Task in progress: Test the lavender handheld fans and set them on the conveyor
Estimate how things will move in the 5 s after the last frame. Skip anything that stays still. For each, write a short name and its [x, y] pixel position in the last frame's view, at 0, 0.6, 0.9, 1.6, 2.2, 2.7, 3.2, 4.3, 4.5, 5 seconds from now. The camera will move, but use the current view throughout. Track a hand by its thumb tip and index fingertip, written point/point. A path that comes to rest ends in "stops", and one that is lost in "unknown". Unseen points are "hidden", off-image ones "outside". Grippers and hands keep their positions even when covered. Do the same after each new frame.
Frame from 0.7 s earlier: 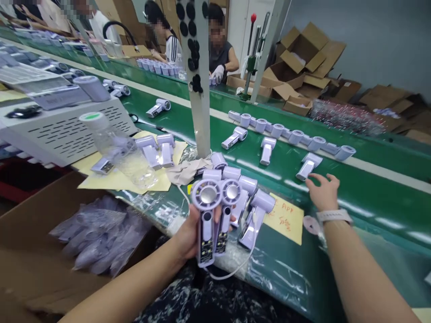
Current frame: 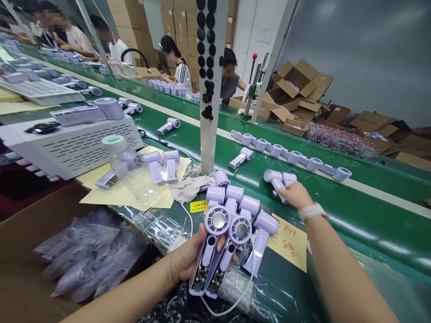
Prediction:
lavender handheld fan: [210, 242] [153, 262] [131, 257] [160, 273] [150, 297] [135, 267] [304, 254] [281, 252] [284, 260] [286, 258]
lavender handheld fan: [232, 247] [180, 251] [156, 244] [177, 285] [167, 302] [142, 286] [237, 230] [241, 240] [238, 240] [242, 238]
lavender handheld fan: [290, 181] [309, 237] stops
lavender handheld fan: [275, 183] [286, 230] stops
off-white wiping cloth: [191, 188] [191, 188] [199, 185] [222, 238] [201, 242] [199, 196] stops
left hand: [202, 221]/[217, 251] [130, 242]/[170, 272] [107, 237]/[147, 262] [136, 248]/[171, 292] [152, 241]/[170, 295] [111, 287]/[172, 263] [236, 252]/[243, 236] [253, 267]/[245, 246] [251, 260]/[246, 247] [252, 261]/[247, 245]
right hand: [278, 185]/[280, 188] [199, 178]/[197, 178] [198, 180]/[195, 186] [197, 214]/[197, 223] [141, 255]/[149, 242] [187, 212]/[205, 180] [284, 274]/[281, 249] [274, 272]/[267, 257] [279, 272]/[268, 263] [283, 271]/[271, 262]

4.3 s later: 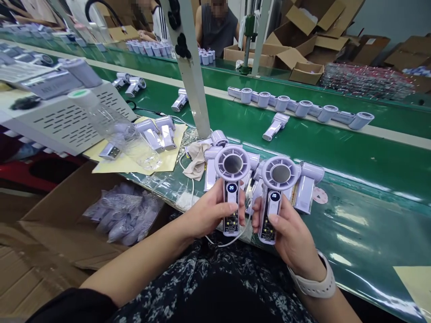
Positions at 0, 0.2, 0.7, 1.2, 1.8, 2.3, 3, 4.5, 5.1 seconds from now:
lavender handheld fan: [275, 193] [277, 198] [281, 196] [282, 198] [277, 209] [293, 214] [297, 212] hidden [290, 226]
lavender handheld fan: [232, 184] [229, 185] [233, 183] [231, 181] [236, 193] [240, 194] [251, 198] hidden [263, 215]
left hand: [242, 203]/[239, 190] [241, 199]/[240, 192] [242, 199]/[240, 190] [241, 196]/[240, 186] [228, 186]/[234, 186] [243, 194]/[261, 204] [254, 214]/[249, 184] unknown
right hand: [266, 209]/[261, 199] [271, 208]/[262, 204] [275, 207]/[265, 202] [278, 204]/[270, 197] [286, 207]/[269, 196] [303, 201]/[277, 203] [300, 200]/[289, 181] unknown

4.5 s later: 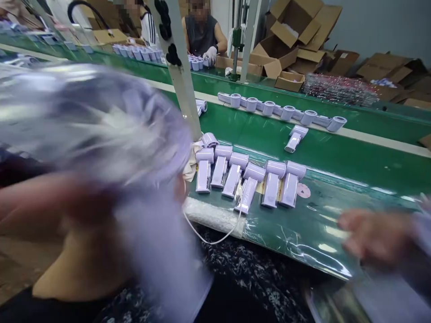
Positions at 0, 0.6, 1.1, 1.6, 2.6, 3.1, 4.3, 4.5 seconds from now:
lavender handheld fan: hidden [273, 218] [368, 217] [368, 217] hidden hidden hidden hidden
lavender handheld fan: hidden [251, 211] [262, 205] [266, 236] [251, 227] [247, 231] [418, 214] [418, 214]
lavender handheld fan: [204, 170] [204, 170] [204, 170] [204, 170] [204, 170] [204, 170] [202, 161] [183, 151]
lavender handheld fan: [296, 137] [296, 137] [296, 137] [296, 137] [296, 137] [296, 137] [330, 146] [317, 147]

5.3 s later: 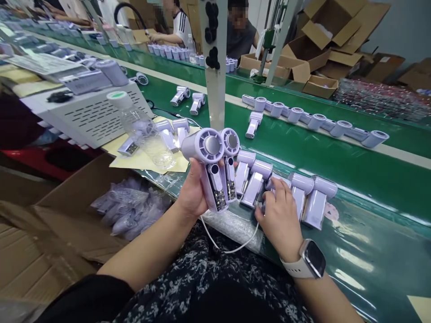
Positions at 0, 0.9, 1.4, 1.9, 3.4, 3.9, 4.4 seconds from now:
lavender handheld fan: [209, 164] [218, 173] [218, 176] [215, 181] [239, 199] [326, 205] [310, 208]
lavender handheld fan: [230, 160] [242, 166] [240, 166] [246, 168] [271, 181] [259, 184] [272, 192]
white charging cable: [232, 251] [231, 255] [236, 261] [234, 255] [242, 248] stops
left hand: [190, 157]/[221, 163] [195, 158]/[233, 180] [187, 156]/[229, 181] [187, 173]/[236, 191] [218, 194]/[250, 203] [268, 219]/[268, 189] [275, 221]/[267, 206]
right hand: [262, 203]/[262, 199] [238, 222]/[237, 240] [241, 225]/[232, 238] [247, 218]/[246, 243] [273, 206]/[275, 183] [304, 222]/[296, 208] [291, 226]/[284, 205]

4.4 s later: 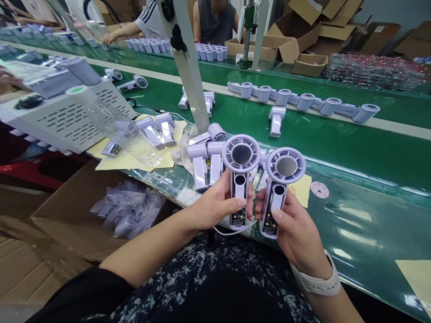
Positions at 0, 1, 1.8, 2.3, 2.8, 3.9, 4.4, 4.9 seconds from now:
lavender handheld fan: [279, 186] [281, 197] [284, 190] [289, 191] [295, 194] [297, 197] [283, 193] [284, 195]
lavender handheld fan: [240, 173] [236, 182] [238, 174] [241, 182] [247, 185] [251, 182] [248, 184] [247, 186]
left hand: [251, 203]/[247, 190] [246, 198]/[246, 189] [247, 192]/[245, 182] [231, 176]/[234, 175] [236, 200]/[243, 178] [252, 192]/[255, 174] [241, 196]/[252, 175] [238, 190]/[252, 177]
right hand: [271, 207]/[266, 188] [272, 206]/[263, 201] [280, 205]/[268, 197] [291, 196]/[273, 195] [300, 195]/[277, 190] [303, 206]/[295, 183] [291, 192]/[283, 174] [293, 196]/[283, 177]

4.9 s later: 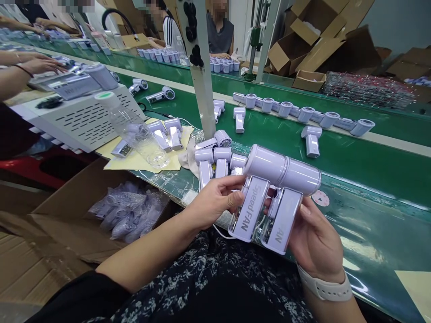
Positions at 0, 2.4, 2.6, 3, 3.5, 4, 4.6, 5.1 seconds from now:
lavender handheld fan: hidden [279, 176] [279, 176] [279, 176] [279, 176] [312, 185] [128, 172] [30, 250]
lavender handheld fan: [290, 199] hidden hidden [374, 202] [400, 225] outside hidden hidden
lavender handheld fan: [256, 188] [142, 158] [181, 165] [271, 182] [376, 208] outside hidden hidden
lavender handheld fan: [311, 140] [311, 140] [311, 140] [311, 140] [311, 140] [356, 143] [173, 168] [91, 217]
clear plastic bottle: [133, 133] [133, 133] [133, 133] [133, 133] [133, 133] [133, 133] [133, 133] [134, 167]
left hand: [250, 191]/[259, 181] [189, 185]/[199, 174] unknown
right hand: [298, 200]/[288, 182] outside/[400, 247] [383, 283]/[356, 195] [309, 219]/[328, 179] [378, 226]/[402, 211] [334, 155]/[338, 155] [207, 188]/[198, 194] [97, 163]/[126, 145]

